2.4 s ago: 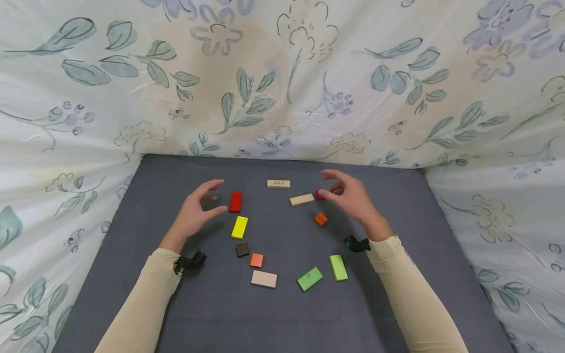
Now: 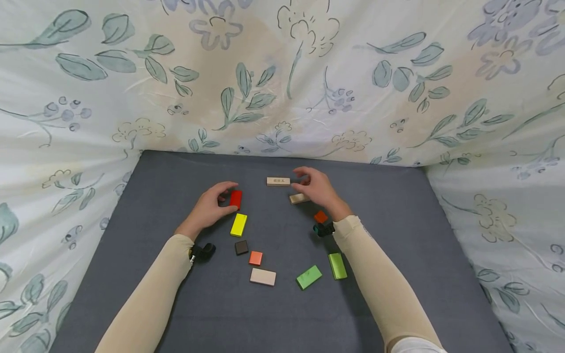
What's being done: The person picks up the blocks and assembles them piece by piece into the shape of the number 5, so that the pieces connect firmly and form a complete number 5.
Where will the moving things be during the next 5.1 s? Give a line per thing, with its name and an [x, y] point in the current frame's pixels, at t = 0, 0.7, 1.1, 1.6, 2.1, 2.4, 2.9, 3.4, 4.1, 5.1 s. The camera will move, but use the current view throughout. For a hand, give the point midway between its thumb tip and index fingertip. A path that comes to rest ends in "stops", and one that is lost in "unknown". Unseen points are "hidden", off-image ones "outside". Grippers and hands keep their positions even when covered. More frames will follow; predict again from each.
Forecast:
red rectangular block: [236, 199] [236, 199] [236, 199] [235, 200] [235, 199] [234, 198] [235, 197] [240, 192] [253, 181] [259, 184]
left hand: [238, 197] [240, 198] [239, 198] [238, 199] [238, 199] [238, 198] [238, 197] [243, 190] [259, 180] [265, 183]
right hand: [294, 179] [288, 179] [284, 179] stops

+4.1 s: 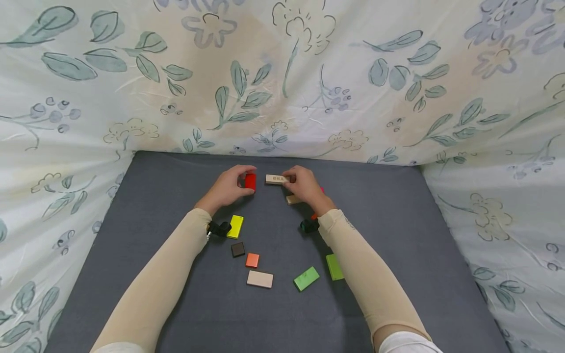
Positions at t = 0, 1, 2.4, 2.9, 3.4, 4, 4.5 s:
red rectangular block: [251, 182] [256, 184] [257, 185] [258, 184] [260, 190] hidden hidden
left hand: [256, 180] [262, 183] [263, 184] [264, 182] [268, 187] stops
right hand: [284, 180] [281, 182] [280, 181] [281, 180] [308, 174] [317, 193] [318, 192]

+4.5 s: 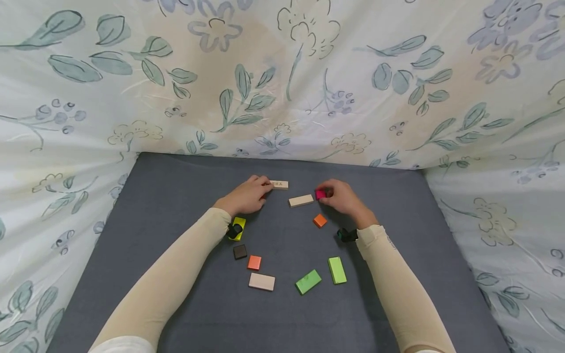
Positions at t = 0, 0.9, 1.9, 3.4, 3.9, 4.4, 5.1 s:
magenta cube: [320, 194] [310, 185] [298, 183] [292, 185] stops
right hand: [321, 195] [309, 186] [297, 184] [291, 186] [290, 186] [290, 186] [290, 181]

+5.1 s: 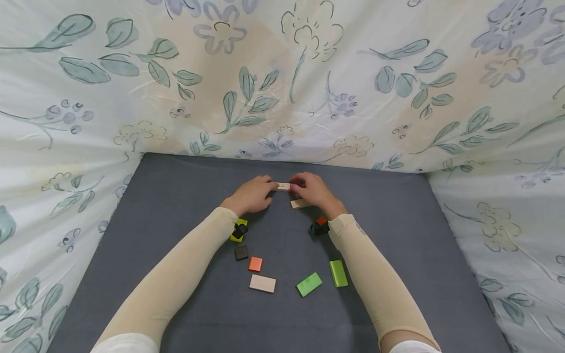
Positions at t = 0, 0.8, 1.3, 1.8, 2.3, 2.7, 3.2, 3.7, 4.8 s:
yellow rectangular block: [239, 230] [239, 230] [239, 230] [239, 228] [239, 231] [239, 231] [242, 229] [247, 224] [255, 215]
left hand: [278, 193] [263, 196] [244, 225] [243, 227] [244, 230] [245, 232] [247, 230] [252, 225] [260, 216]
right hand: [292, 183] [288, 180] [278, 185] [274, 187] stops

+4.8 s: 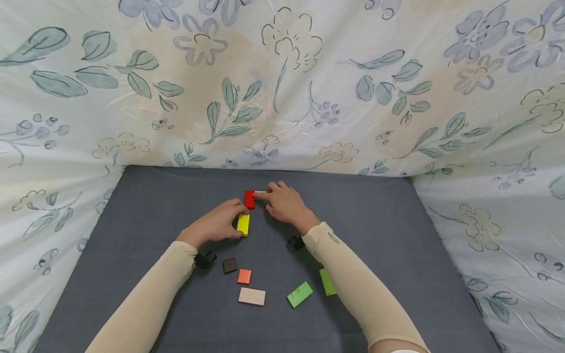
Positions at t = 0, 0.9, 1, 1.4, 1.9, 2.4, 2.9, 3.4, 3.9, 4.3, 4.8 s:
left hand: [247, 225] [252, 219] [252, 218] [253, 219] [253, 219] [253, 218] [253, 218] [254, 213] stops

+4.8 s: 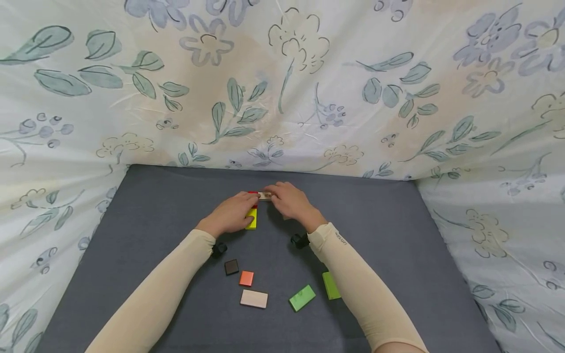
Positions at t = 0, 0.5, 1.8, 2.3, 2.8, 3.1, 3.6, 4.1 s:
right hand: [269, 193] [269, 194] [299, 206] [299, 213] [297, 214] [296, 214] [293, 214] [291, 216]

